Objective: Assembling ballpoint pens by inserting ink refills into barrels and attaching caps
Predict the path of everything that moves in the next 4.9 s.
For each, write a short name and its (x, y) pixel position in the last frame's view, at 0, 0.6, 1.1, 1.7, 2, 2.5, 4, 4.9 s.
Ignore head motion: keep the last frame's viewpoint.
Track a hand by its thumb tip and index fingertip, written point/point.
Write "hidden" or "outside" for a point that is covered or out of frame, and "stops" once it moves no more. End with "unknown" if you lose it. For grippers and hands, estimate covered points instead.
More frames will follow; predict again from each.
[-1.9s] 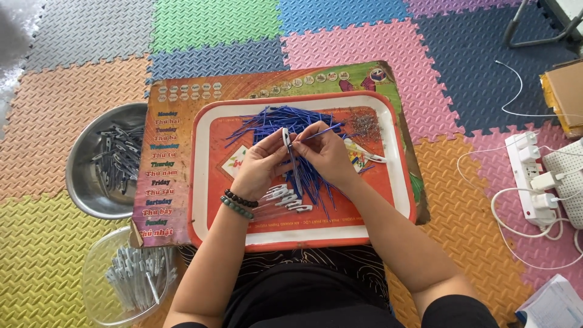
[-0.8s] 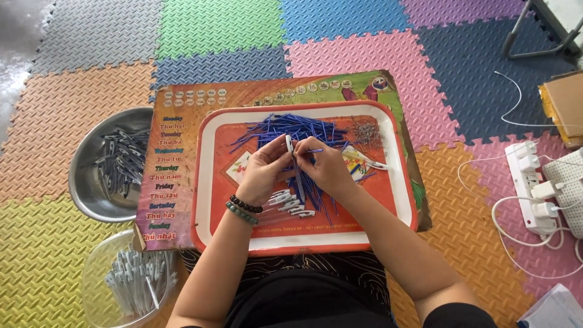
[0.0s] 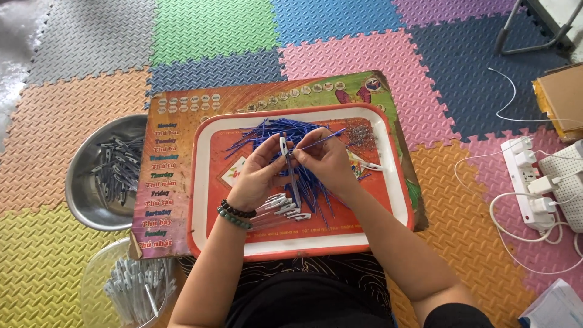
clear pen barrel with white clip: (290, 168) (296, 177) (297, 181) (295, 181) (293, 184) (293, 184) (282, 168) (272, 182)
blue ink refill: (321, 140) (330, 129) (320, 136) hidden hidden hidden hidden hidden
left hand: (283, 159)/(280, 135) (290, 168)/(291, 143) (294, 172)/(296, 147) (294, 171)/(296, 152) (293, 173)/(296, 153) (292, 174)/(296, 155) (276, 150)/(283, 143) (277, 156)/(286, 149)
right hand: (297, 154)/(304, 144) (311, 146)/(308, 137) (305, 143)/(306, 146) (305, 142)/(306, 146) (308, 136)/(309, 141) (306, 139)/(305, 142) (301, 144)/(289, 137) (311, 136)/(301, 134)

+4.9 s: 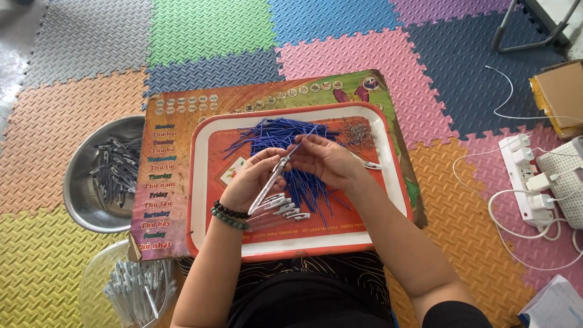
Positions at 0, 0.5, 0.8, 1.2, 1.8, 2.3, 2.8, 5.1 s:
clear pen barrel with white clip: (269, 184) (266, 179) (263, 195) hidden hidden hidden hidden hidden
blue ink refill: (302, 142) (374, 110) (383, 107) (386, 103) (390, 121) (394, 137) hidden hidden
bunch of clear pen barrels: (276, 210) (276, 210) (276, 210) (275, 216) (254, 200) (258, 192) (273, 183) hidden
clear pen barrel with white clip: (367, 164) (367, 164) (367, 164) (367, 164) (360, 159) (375, 140) hidden hidden
left hand: (274, 158)/(283, 151) (274, 180)/(273, 174) (278, 209)/(270, 185) (269, 231)/(264, 211) (257, 215)/(253, 196) (265, 206)/(259, 185) (290, 195)/(289, 190) (66, 248)/(68, 261)
right hand: (307, 138)/(298, 136) (370, 111)/(366, 114) (379, 111)/(376, 112) (381, 107)/(377, 107) (369, 163)/(374, 159) (400, 153)/(406, 143) (341, 174)/(332, 155) (522, 307)/(499, 306)

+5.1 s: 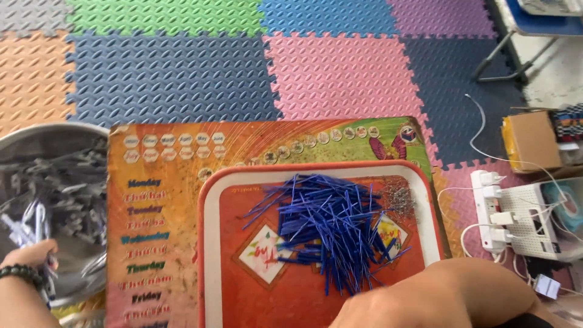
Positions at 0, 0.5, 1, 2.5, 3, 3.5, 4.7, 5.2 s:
blue ink refill: hidden hidden hidden (389, 137) (360, 136) (329, 135) (322, 154) (324, 155)
bunch of pens with blue refills: (33, 237) (89, 191) (255, 175) (257, 170) (237, 176) stops
clear pen barrel with white clip: hidden hidden hidden hidden (213, 183) (284, 170) (296, 176) (296, 176)
left hand: (63, 242)/(65, 256) (104, 200)/(106, 202) (262, 212)/(246, 203) (238, 222)/(233, 217) (196, 200)/(188, 188) (275, 148)/(277, 141) (286, 166)/(287, 147) (286, 165)/(287, 147)
right hand: outside (376, 224)/(372, 217) (310, 209)/(307, 182) (376, 138)/(374, 137) (325, 222)/(326, 228) (318, 141)/(317, 145) (299, 167)/(309, 159) (298, 169)/(309, 163)

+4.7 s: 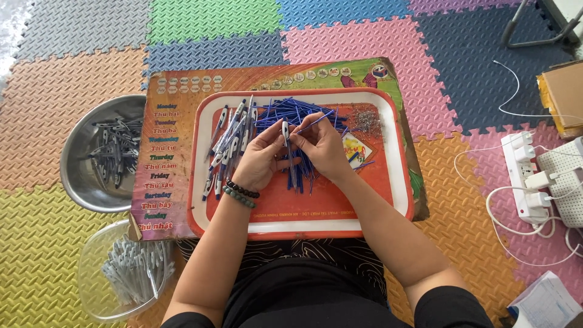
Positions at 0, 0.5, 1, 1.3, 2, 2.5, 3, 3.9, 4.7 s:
clear pen barrel with white clip: (289, 149) (289, 149) (288, 148) (288, 149) (297, 162) (290, 170) (285, 148) (284, 177) (297, 208)
blue ink refill: hidden hidden hidden hidden hidden hidden hidden (349, 110) (387, 98)
left hand: (280, 138)/(281, 120) (279, 137)/(281, 120) (280, 137)/(279, 117) (282, 139)/(279, 115) (294, 151)/(299, 139) (291, 151)/(297, 133) (278, 139)/(287, 136) (293, 158)/(304, 143) (230, 139)/(223, 125)
right hand: (291, 135)/(301, 127) (290, 137)/(301, 130) (290, 139)/(296, 135) (292, 138)/(296, 127) (305, 125)/(308, 134) (327, 114)/(323, 118) (301, 133)/(289, 140) (345, 106)/(342, 107) (383, 96)/(379, 102)

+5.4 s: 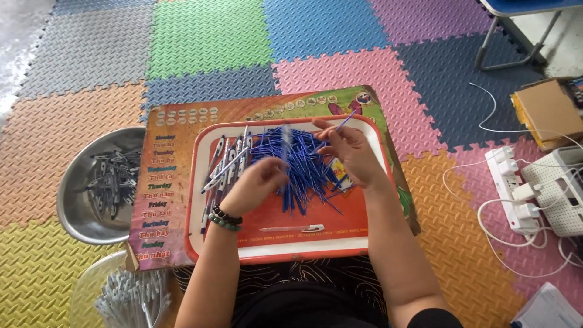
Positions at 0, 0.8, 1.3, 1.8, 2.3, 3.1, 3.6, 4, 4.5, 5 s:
blue ink refill: (338, 128) (325, 134) (314, 140) (316, 147) (313, 150) (311, 150) (322, 142) (344, 131) hidden hidden
clear pen barrel with white clip: (285, 153) (287, 178) (288, 175) (286, 171) (286, 170) (284, 172) (294, 189) (291, 199) (280, 190) (262, 181)
left hand: (282, 179)/(284, 166) (287, 174)/(287, 155) (286, 171)/(284, 149) (281, 168)/(278, 144) (283, 173)/(276, 143) (283, 171)/(276, 144) (292, 191)/(295, 162) (291, 198)/(298, 170) (280, 174)/(289, 159) (271, 166)/(280, 161)
right hand: (331, 131)/(323, 139) (320, 133)/(310, 141) (298, 151)/(298, 149) (291, 157)/(294, 153) (287, 159)/(292, 156) (292, 157)/(293, 146) (301, 149)/(304, 155) (327, 130)/(318, 133) (304, 149)/(299, 147) (313, 144)/(306, 150)

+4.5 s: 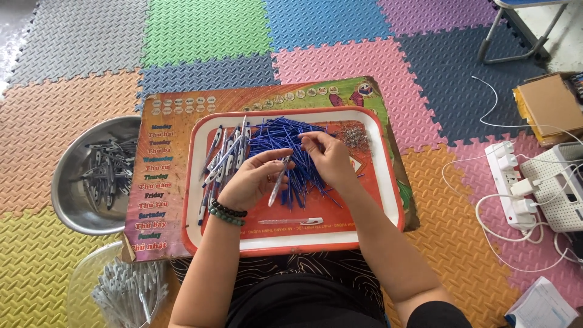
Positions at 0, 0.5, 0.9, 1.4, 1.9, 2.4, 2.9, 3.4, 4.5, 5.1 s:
clear pen barrel with white clip: (279, 181) (260, 172) (274, 190) (289, 216) stops
blue ink refill: hidden (300, 145) (330, 129) (364, 119) (370, 116) (357, 112) (335, 120) (313, 132) (311, 139) (307, 144)
clear pen barrel with white clip: hidden hidden hidden hidden hidden (237, 123) (281, 153) (285, 162) (285, 158) (285, 157)
left hand: (279, 165)/(287, 149) (269, 157)/(278, 152) (282, 170)/(289, 154) (299, 214)/(301, 203) (217, 167)/(215, 160) (229, 140)/(230, 131) (269, 141)/(267, 127) (280, 148)/(281, 136) (284, 158)/(281, 132) (285, 157)/(279, 133)
right hand: (303, 139)/(298, 137) (313, 134)/(305, 141) (330, 126)/(326, 128) (360, 117)/(360, 124) (368, 114)/(365, 119) (358, 110)/(347, 119) (316, 129)/(319, 126) (293, 141)/(297, 138) (286, 147)/(292, 144) (286, 147)/(291, 144)

